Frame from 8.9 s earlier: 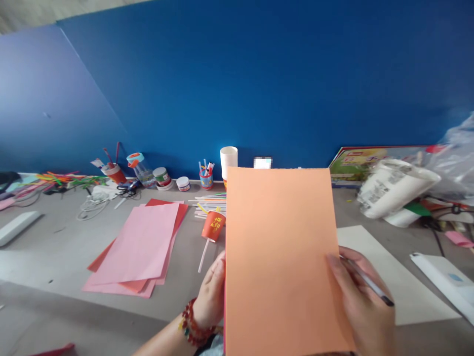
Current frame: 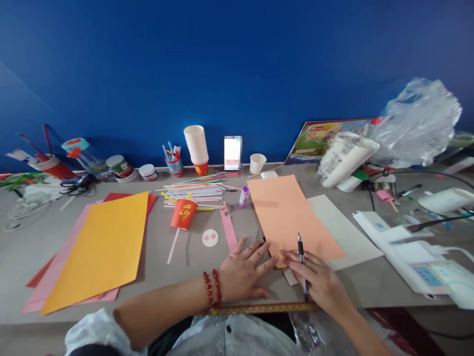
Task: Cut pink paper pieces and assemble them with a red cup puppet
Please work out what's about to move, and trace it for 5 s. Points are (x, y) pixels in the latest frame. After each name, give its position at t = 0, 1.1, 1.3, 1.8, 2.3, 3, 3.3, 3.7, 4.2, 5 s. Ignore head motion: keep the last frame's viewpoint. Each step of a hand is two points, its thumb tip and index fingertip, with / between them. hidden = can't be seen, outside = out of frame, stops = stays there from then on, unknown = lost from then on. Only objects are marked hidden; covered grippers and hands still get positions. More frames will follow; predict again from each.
orange paper sheet: (290, 220) (283, 227) (282, 226) (268, 222) (266, 222) (267, 226) (267, 224) (267, 224) (268, 226) (269, 222)
black and white pen: (303, 265) (288, 271) (286, 266) (270, 263) (267, 263) (295, 188) (300, 175) (312, 176) (296, 207) (299, 197)
black-handled scissors: hidden (232, 262) (226, 267) (226, 267) (226, 267) hidden hidden hidden (233, 249) (239, 260)
purple glue stick: (244, 196) (244, 196) (244, 196) (229, 190) (224, 189) stops
small white paper piece: (270, 174) (270, 174) (270, 174) (270, 174) (270, 174) (270, 174) (276, 176) (284, 179) stops
pink paper strip with holes: (229, 227) (222, 224) (220, 238) stops
left hand: (274, 299)/(277, 257) (243, 273)/(246, 246) (241, 215)/(237, 200) (230, 199)/(228, 196) (236, 216)/(234, 197) (251, 281)/(252, 252) (251, 281)/(252, 252) (251, 280)/(251, 252) (246, 269)/(246, 244) (235, 262)/(246, 252)
right hand: (296, 264)/(284, 262) (282, 274)/(270, 271) (278, 270)/(267, 266) (264, 266)/(257, 270) (261, 267)/(252, 268) (292, 199)/(288, 195) (298, 188)/(292, 184) (306, 190)/(301, 182) (280, 214)/(282, 204) (287, 205)/(284, 195)

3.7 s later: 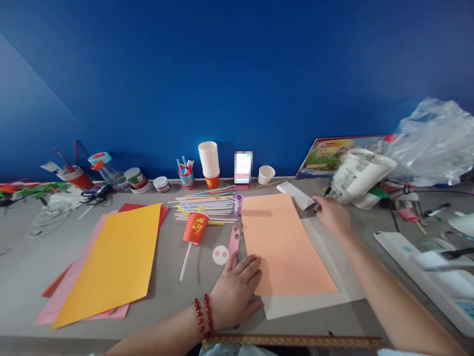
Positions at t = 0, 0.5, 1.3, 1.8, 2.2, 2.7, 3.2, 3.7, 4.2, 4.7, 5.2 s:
black and white pen: (326, 193) (310, 225) (313, 215) (311, 215) (312, 214) (306, 257) (291, 268) (294, 269) (294, 273) (298, 280) (298, 284)
black-handled scissors: hidden (247, 269) (253, 282) (236, 285) stops
left hand: (266, 306)/(265, 273) (260, 293)/(259, 263) (248, 284)/(260, 273) (263, 312)/(266, 290) stops
right hand: (320, 207)/(313, 199) (294, 232)/(295, 221) (300, 222)/(297, 212) (299, 224)/(296, 211) (299, 224)/(297, 211) (296, 250)/(291, 258) (270, 263)/(272, 269) (274, 263)/(277, 271) (272, 270)/(276, 275) (276, 274)/(281, 283) (278, 276)/(282, 287)

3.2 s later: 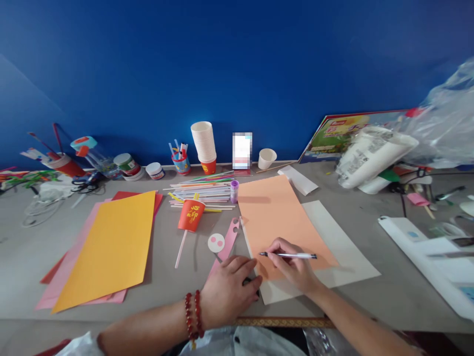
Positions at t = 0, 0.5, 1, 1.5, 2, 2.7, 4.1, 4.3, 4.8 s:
black and white pen: (289, 255) (292, 256) (292, 260) (295, 267) (295, 270) (295, 270) (290, 258) (291, 264) (291, 263)
right hand: (267, 250)/(269, 256) (271, 250)/(274, 257) (269, 257)/(272, 262) (272, 261)/(278, 269) (275, 263)/(279, 273) (274, 263)/(278, 273) (271, 262)/(269, 264) stops

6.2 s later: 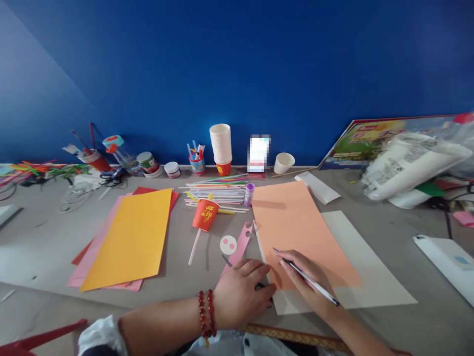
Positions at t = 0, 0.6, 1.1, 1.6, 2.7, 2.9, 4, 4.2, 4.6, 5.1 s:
orange paper sheet: (298, 232) (295, 226) (293, 221) stops
black and white pen: (306, 277) (303, 253) (304, 253) (307, 253) (305, 256) stops
black-handled scissors: (250, 282) (246, 280) (240, 286) stops
left hand: (273, 305)/(277, 288) (271, 299)/(275, 274) (273, 293)/(274, 267) (272, 293)/(276, 269) (275, 298)/(276, 269) stops
right hand: (285, 263)/(275, 256) (282, 246)/(280, 246) (283, 247)/(284, 248) (287, 251)/(292, 259) (286, 254)/(290, 261) stops

